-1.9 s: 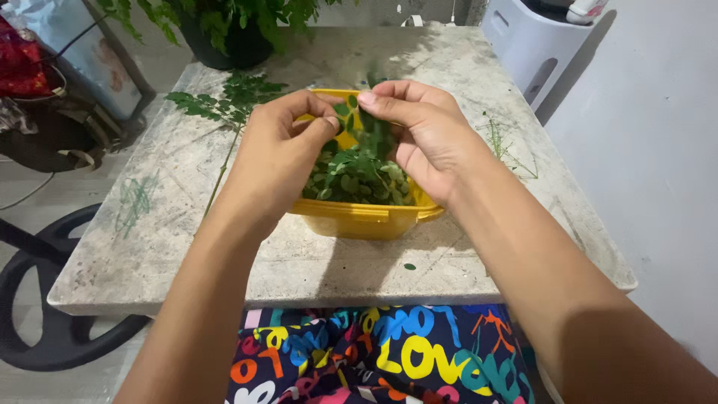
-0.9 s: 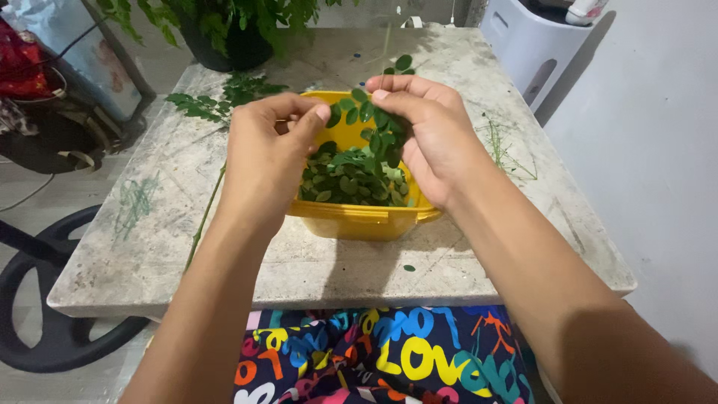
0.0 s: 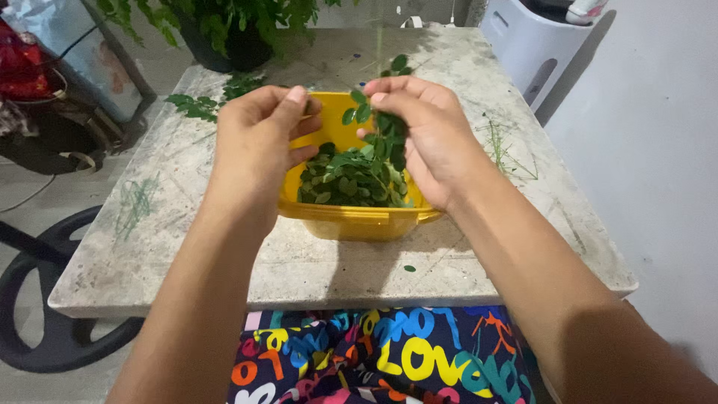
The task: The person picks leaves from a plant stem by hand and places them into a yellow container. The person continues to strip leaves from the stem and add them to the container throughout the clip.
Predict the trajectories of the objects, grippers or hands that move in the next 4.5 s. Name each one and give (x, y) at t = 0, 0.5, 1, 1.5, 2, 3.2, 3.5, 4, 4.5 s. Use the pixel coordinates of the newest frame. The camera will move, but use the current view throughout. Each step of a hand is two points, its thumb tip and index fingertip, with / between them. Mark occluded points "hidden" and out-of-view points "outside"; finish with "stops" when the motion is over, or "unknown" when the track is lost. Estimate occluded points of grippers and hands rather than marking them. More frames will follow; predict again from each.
thin leafy moringa sprig: (377, 114) (360, 125) (357, 131) (370, 122) (371, 120) (380, 116) (365, 126) (384, 117) (371, 121)
left hand: (300, 89)/(316, 106) (322, 109)/(326, 92) (334, 115)/(333, 135) (323, 110)/(327, 110) (328, 117)/(335, 116) (323, 139)/(336, 106) (344, 121)/(346, 131) (330, 123)/(335, 130) (319, 107)/(318, 93)
right hand: (378, 97)/(368, 93) (358, 114)/(352, 109) (353, 120)/(350, 112) (365, 111)/(364, 108) (366, 107)/(364, 104) (375, 101)/(378, 99) (360, 113)/(359, 106) (378, 102)/(372, 97) (373, 111)/(362, 116)

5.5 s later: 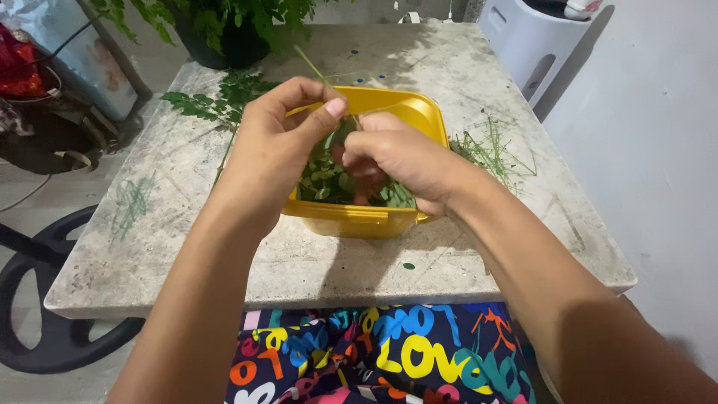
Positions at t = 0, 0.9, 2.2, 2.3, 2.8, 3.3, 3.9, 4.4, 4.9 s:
thin leafy moringa sprig: (346, 121) (339, 130) (388, 113) (387, 113) (387, 116) (387, 115) (376, 113) (378, 115) (368, 117)
left hand: (340, 103)/(344, 105) (333, 107)/(333, 114) (322, 144)/(316, 106) (323, 131)/(322, 104) (303, 95)/(316, 108) (310, 100)/(321, 113) (339, 115)/(342, 124) (309, 107)/(324, 115) (329, 111)/(334, 124)
right hand: (346, 150)/(350, 155) (341, 125)/(343, 117) (385, 75)/(387, 79) (385, 76)/(387, 80) (384, 77)/(383, 84) (385, 80)/(382, 84) (375, 83)/(379, 87) (384, 85)/(383, 75) (366, 100)/(362, 93)

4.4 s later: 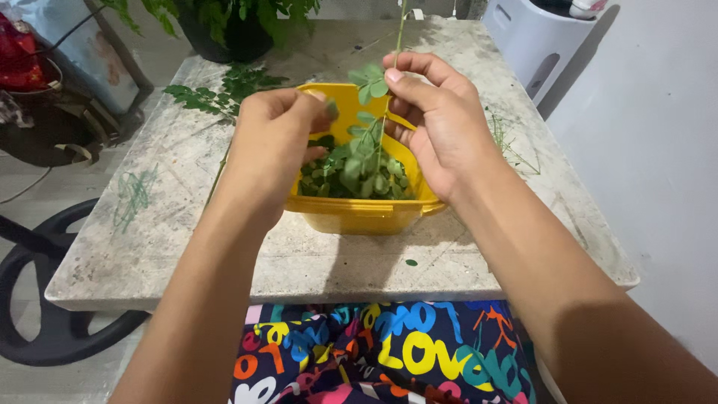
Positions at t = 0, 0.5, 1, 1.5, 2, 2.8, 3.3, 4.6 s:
left hand: (315, 98)/(330, 107) (335, 103)/(339, 116) (323, 102)/(330, 119) (309, 95)/(323, 106) (339, 109)/(334, 109) (324, 94)/(335, 113) (308, 82)/(323, 96) (330, 111)/(342, 123)
right hand: (392, 77)/(390, 67) (372, 92)/(369, 85) (380, 83)/(380, 81) (381, 83)/(379, 83) (380, 83)/(377, 83) (376, 92)/(374, 82) (379, 90)/(379, 83) (392, 84)/(386, 72)

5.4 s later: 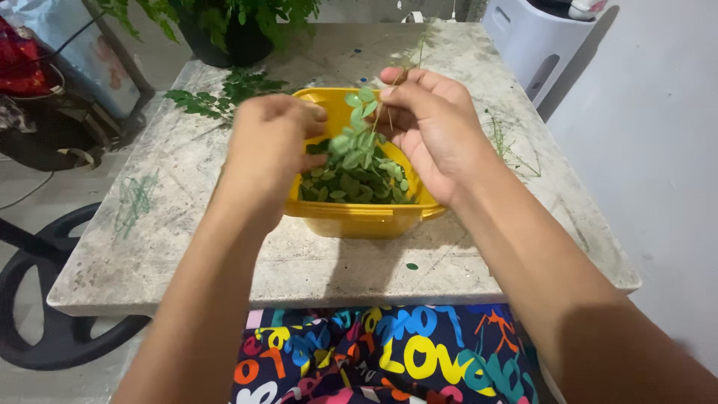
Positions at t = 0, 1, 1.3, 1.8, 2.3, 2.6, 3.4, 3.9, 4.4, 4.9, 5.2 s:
thin leafy moringa sprig: (378, 110) (380, 114) (376, 114) (378, 114) (376, 115) (379, 114) (371, 120) (372, 118) (383, 112) (379, 112) (357, 106)
left hand: (307, 115)/(324, 113) (314, 115)/(329, 115) (334, 115)/(343, 136) (333, 116)/(345, 129) (347, 117)/(350, 128) (321, 103)/(337, 122) (312, 94)/(310, 112) (337, 119)/(342, 129) (308, 98)/(315, 104) (346, 117)/(345, 124) (341, 115)/(338, 115)
right hand: (391, 92)/(387, 79) (387, 100)/(381, 80) (385, 98)/(378, 77) (383, 96)/(378, 77) (384, 100)/(379, 80) (385, 98)/(380, 77) (371, 101)/(366, 82) (374, 102)/(369, 81) (386, 91)/(382, 74) (385, 86)/(383, 72) (361, 107)/(357, 87)

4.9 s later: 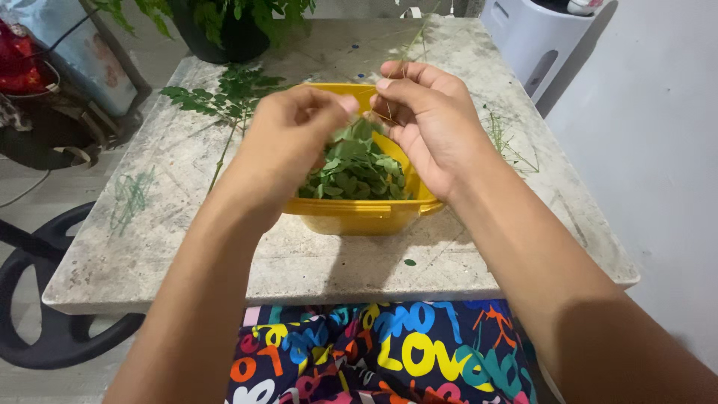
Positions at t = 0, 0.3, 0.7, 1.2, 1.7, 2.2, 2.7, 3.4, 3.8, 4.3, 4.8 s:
thin leafy moringa sprig: (378, 108) (356, 101) (356, 101) (370, 100) (375, 100) (371, 103) (362, 109) (365, 109) (380, 89) (383, 82) (379, 87)
left hand: (344, 112)/(344, 120) (339, 111)/(337, 110) (336, 102)/(335, 104) (335, 107)/(336, 118) (307, 99)/(324, 101) (336, 104)/(339, 117) (332, 103)/(341, 114) (322, 89)/(331, 106) (295, 76)/(313, 81) (306, 95)/(324, 106) (333, 104)/(338, 103)
right hand: (384, 81)/(383, 67) (360, 102)/(356, 82) (356, 106)/(354, 84) (376, 95)/(371, 77) (378, 92)/(377, 80) (370, 103)/(365, 85) (357, 112)/(352, 97) (359, 108)/(354, 92) (379, 86)/(376, 67) (391, 79)/(389, 60) (386, 82)/(384, 63)

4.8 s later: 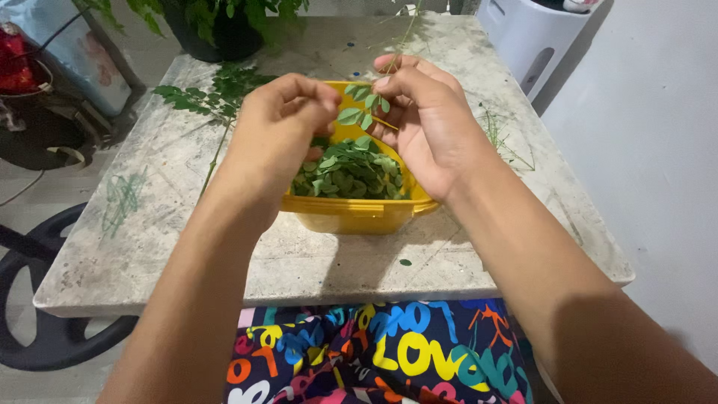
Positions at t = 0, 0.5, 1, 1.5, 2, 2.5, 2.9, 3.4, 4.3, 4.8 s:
thin leafy moringa sprig: (377, 88) (378, 88) (374, 89) (369, 91) (363, 95) (391, 87) (396, 84) (382, 92) (496, 49) (479, 37)
left hand: (331, 105)/(336, 104) (316, 85)/(321, 100) (309, 85)/(309, 88) (315, 88)/(315, 92) (331, 92)/(335, 100) (317, 87)/(320, 99) (325, 130)/(320, 106) (336, 95)/(340, 92) (483, 147)/(485, 138) (474, 173)/(491, 152)
right hand: (383, 83)/(382, 64) (385, 86)/(381, 67) (377, 87)/(371, 70) (370, 90)/(355, 86) (355, 100)/(358, 99) (358, 95)/(370, 88) (366, 88)/(375, 81) (351, 109)/(363, 99) (511, 1)/(520, 4) outside

